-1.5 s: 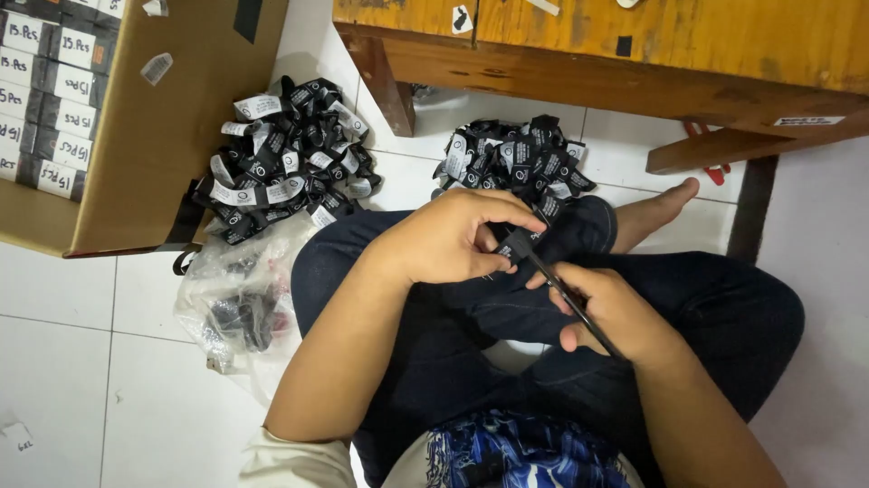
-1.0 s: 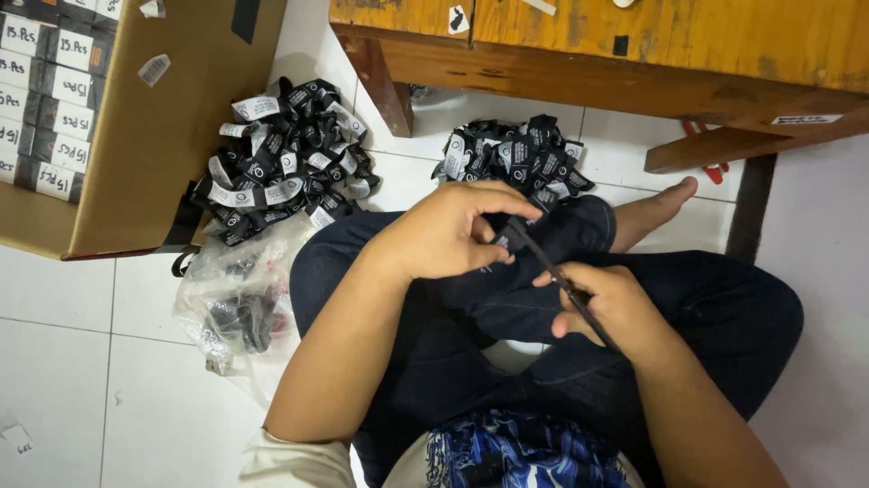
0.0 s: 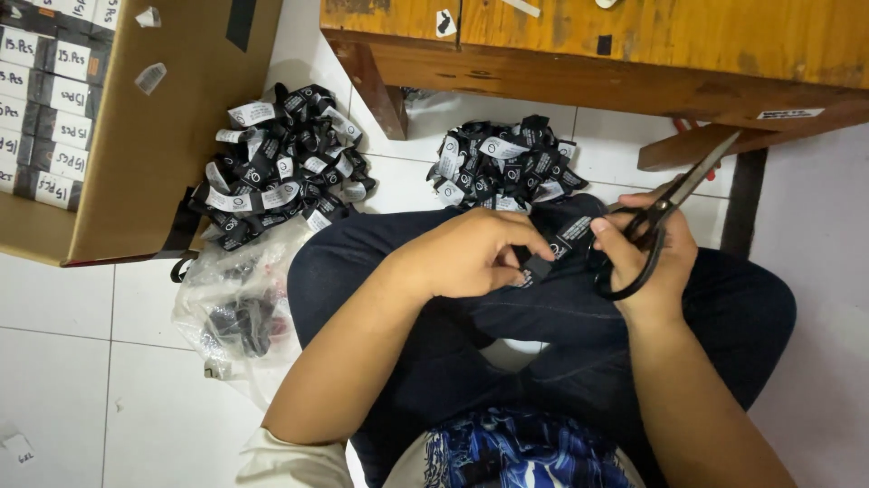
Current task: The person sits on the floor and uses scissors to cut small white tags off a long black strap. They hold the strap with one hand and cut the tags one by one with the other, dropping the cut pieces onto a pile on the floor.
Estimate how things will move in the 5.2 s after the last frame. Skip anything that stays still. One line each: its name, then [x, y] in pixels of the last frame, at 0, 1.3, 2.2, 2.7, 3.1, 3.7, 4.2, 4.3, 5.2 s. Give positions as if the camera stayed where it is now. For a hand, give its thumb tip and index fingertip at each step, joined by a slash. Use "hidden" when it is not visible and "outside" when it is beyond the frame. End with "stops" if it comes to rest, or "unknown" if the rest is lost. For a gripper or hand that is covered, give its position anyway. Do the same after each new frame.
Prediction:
black-handled scissors: [657, 217] [561, 281] [591, 246] [627, 229] [654, 219] [624, 257] [562, 288] [561, 286] [557, 283]
short black label strap: [554, 249] [513, 235] [501, 212] [543, 247] [550, 235] [519, 217] [512, 237] stops
left hand: [523, 278]/[552, 258] [507, 257]/[536, 216] [504, 231]/[535, 167] [540, 277]/[576, 216] [533, 265]/[560, 235] [503, 242]/[532, 210] [502, 256]/[534, 224] stops
right hand: [596, 218]/[620, 203] [561, 336]/[536, 277] [554, 273]/[562, 237] [566, 241]/[589, 218] [590, 227]/[615, 205] [603, 289]/[589, 236] [567, 354]/[532, 277] [565, 352]/[531, 276] [543, 333]/[541, 291]

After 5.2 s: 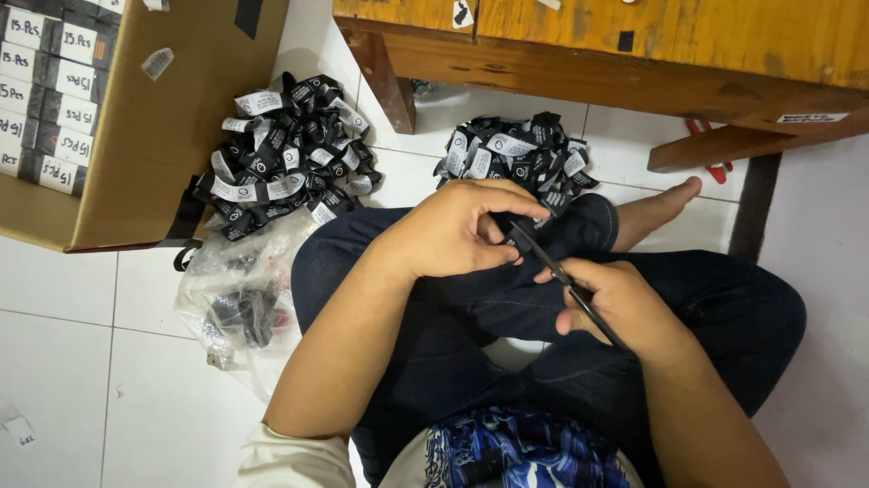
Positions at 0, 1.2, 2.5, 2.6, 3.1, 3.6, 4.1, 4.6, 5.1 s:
black-handled scissors: [565, 282] [669, 214] [575, 281] [575, 281] [606, 265] [605, 242] [602, 239] [596, 252] [584, 257]
short black label strap: [520, 235] [559, 253] [527, 233] [528, 233] [519, 192] [524, 185] [513, 183] hidden hidden
left hand: [514, 254]/[548, 216] [537, 268]/[560, 257] [512, 255]/[549, 218] [511, 256]/[550, 219] [508, 223]/[544, 183] [513, 201]/[534, 175] [502, 188]/[528, 163] [368, 165]/[378, 143] [359, 235]/[368, 209]
right hand: [549, 332]/[548, 290] [601, 221]/[632, 197] [567, 339]/[551, 284] [565, 337]/[551, 283] [576, 299]/[576, 254] [567, 269]/[577, 232] [569, 259]/[575, 233] [565, 267]/[571, 239] [553, 278]/[556, 247]

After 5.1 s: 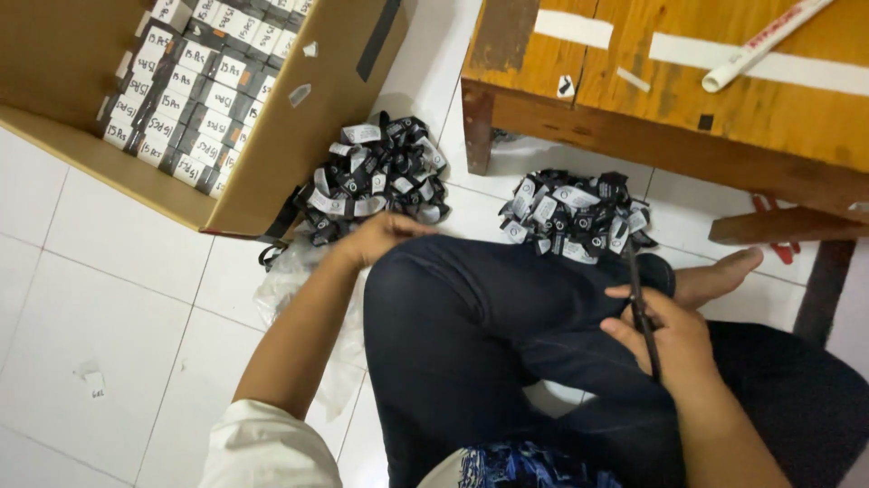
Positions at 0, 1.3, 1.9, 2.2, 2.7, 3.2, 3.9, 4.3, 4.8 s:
black-handled scissors: [639, 309] [592, 322] [583, 329] [572, 329] [514, 297] [497, 324] [484, 281] [511, 305] [510, 284]
long black strap with white tags: [372, 176] [365, 184] [392, 183] [389, 188] [413, 253] [415, 251] [389, 249] [423, 273] [418, 275]
left hand: [426, 256]/[437, 235] [430, 230]/[422, 209] [342, 214]/[345, 204] [374, 231]/[365, 223] [490, 382]/[491, 361] [394, 233]/[381, 217] [362, 346]/[393, 324] [479, 421]/[501, 410] [421, 486]/[440, 450]
right hand: [605, 324]/[612, 295] [549, 354]/[556, 306] [553, 357]/[555, 312] [545, 357]/[545, 309] [478, 313]/[485, 287] [471, 339]/[470, 292] [457, 285]/[462, 257] [481, 337]/[482, 303] [470, 323]/[485, 286]

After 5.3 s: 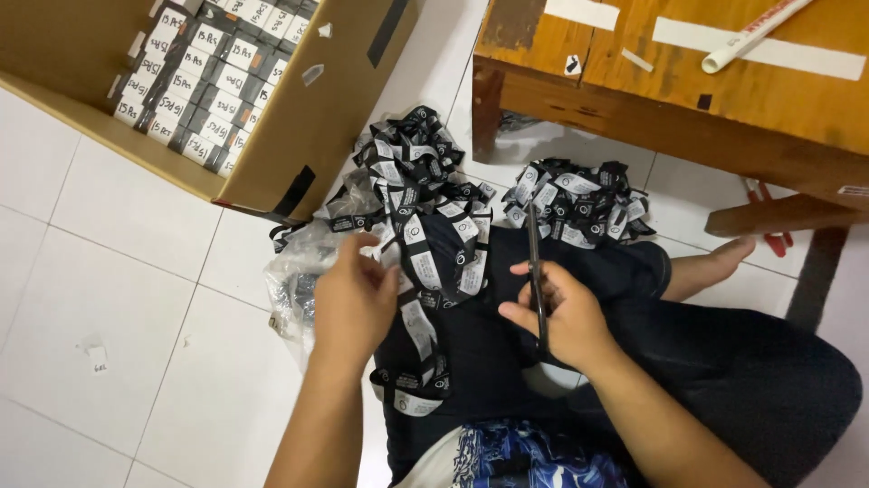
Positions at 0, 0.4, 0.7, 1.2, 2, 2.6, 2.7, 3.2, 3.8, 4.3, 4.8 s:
black-handled scissors: [536, 279] [560, 279] [592, 272] [619, 249] [631, 324] [626, 321] [625, 318] [616, 305] [649, 295] [660, 265] [707, 244]
long black strap with white tags: [421, 251] [433, 261] [438, 258] [453, 252] [469, 234] stops
left hand: [398, 276]/[379, 245] [486, 340]/[516, 311] [484, 346]/[523, 316] [543, 322]/[558, 297] [578, 281]/[608, 246] [576, 285]/[606, 247] [575, 284]/[605, 248] [577, 273]/[604, 235] [587, 249]/[620, 208] [619, 286]/[639, 234] [605, 289]/[624, 271]
right hand: [502, 311]/[515, 273] [517, 303]/[530, 270] [538, 295]/[556, 264] [563, 275]/[585, 228] [626, 381]/[594, 288] [621, 379]/[589, 287] [622, 378]/[591, 288] [615, 364]/[594, 286] [627, 338]/[623, 274] [616, 275]/[633, 248] [662, 247]/[690, 220]

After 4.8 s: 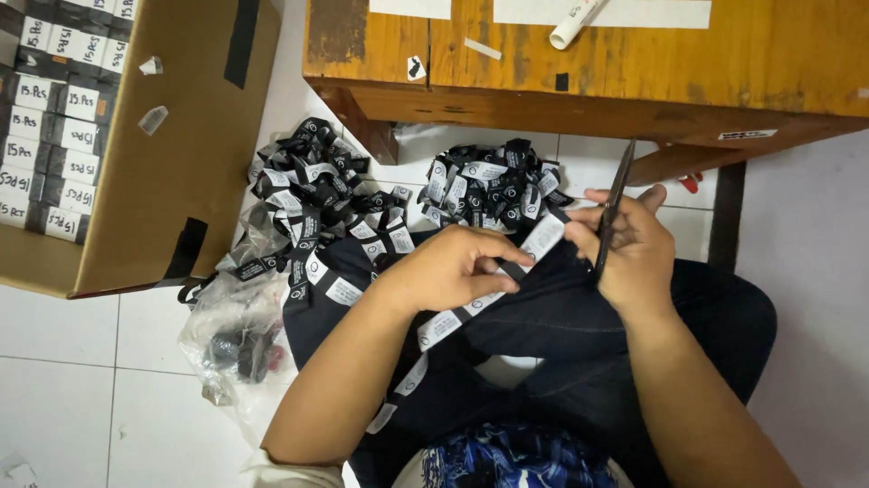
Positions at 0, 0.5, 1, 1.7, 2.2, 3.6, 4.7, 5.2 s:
black-handled scissors: [610, 217] [562, 301] [548, 298] [545, 292] [566, 267] [561, 254] [611, 238] [592, 249]
left hand: [518, 292]/[532, 268] [494, 264]/[506, 231] [498, 271]/[512, 239] [497, 270]/[512, 238] [504, 246]/[516, 172] [523, 272]/[522, 232] [526, 275]/[529, 259] [531, 277]/[521, 257]
right hand: [569, 228]/[590, 195] [556, 355]/[530, 293] [549, 351]/[517, 284] [542, 346]/[528, 292] [542, 306]/[544, 253] [519, 280]/[531, 233] [554, 256]/[581, 219] [546, 261]/[553, 233]

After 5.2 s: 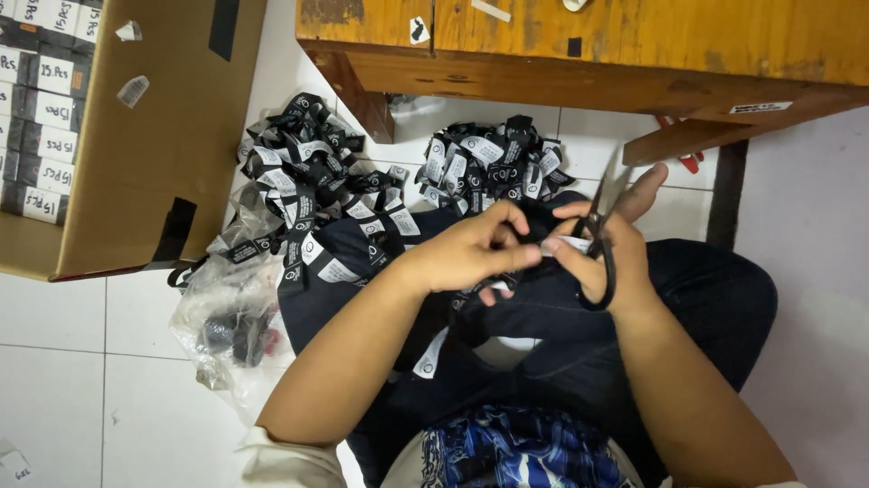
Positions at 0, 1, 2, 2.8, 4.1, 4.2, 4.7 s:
black-handled scissors: [597, 228] [605, 217] [582, 274] [562, 274] [598, 219] [615, 207] [621, 206]
left hand: [536, 256]/[525, 236] [534, 256]/[545, 218] [494, 238]/[507, 198] [506, 253]/[524, 214] [530, 256]/[549, 193] [524, 261]/[547, 218] [505, 257]/[533, 217]
right hand: [550, 240]/[558, 211] [554, 249]/[570, 193] [580, 339]/[539, 248] [570, 343]/[533, 270] [549, 234]/[564, 200] [554, 229]/[569, 197] [571, 216]/[591, 189]

